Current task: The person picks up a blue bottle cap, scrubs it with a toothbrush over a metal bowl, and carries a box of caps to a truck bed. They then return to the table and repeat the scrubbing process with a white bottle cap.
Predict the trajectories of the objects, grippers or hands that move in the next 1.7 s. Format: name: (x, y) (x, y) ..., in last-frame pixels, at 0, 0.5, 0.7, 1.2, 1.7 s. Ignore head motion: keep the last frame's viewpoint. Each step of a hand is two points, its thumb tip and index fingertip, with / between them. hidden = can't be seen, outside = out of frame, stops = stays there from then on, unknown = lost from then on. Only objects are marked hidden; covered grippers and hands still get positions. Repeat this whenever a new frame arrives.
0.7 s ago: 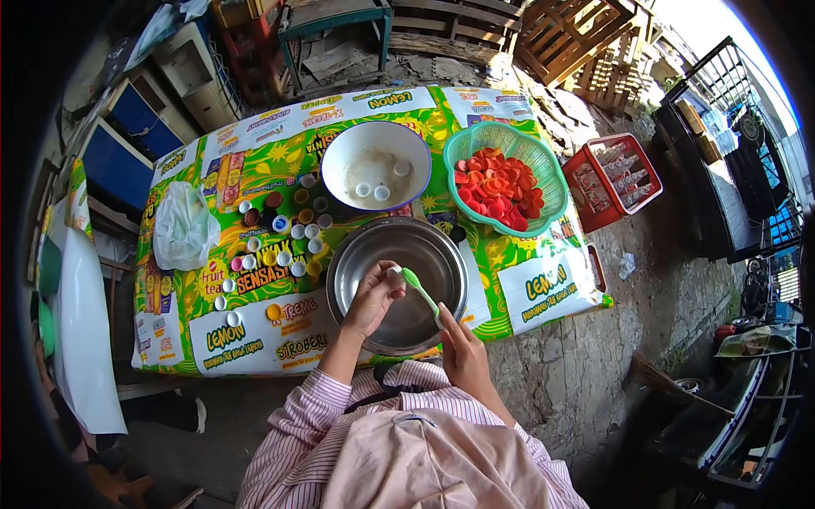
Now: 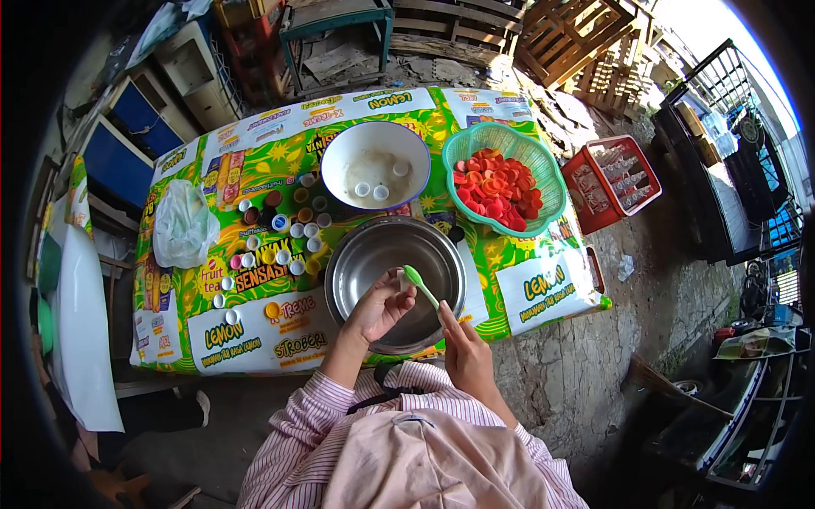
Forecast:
green and white toothbrush: (428, 295) (431, 295) (425, 299) (419, 310) (431, 286)
left hand: (399, 280)/(404, 269) (402, 283)/(408, 279) (400, 284)/(410, 287) (399, 285)/(393, 302) (399, 290)/(388, 301)

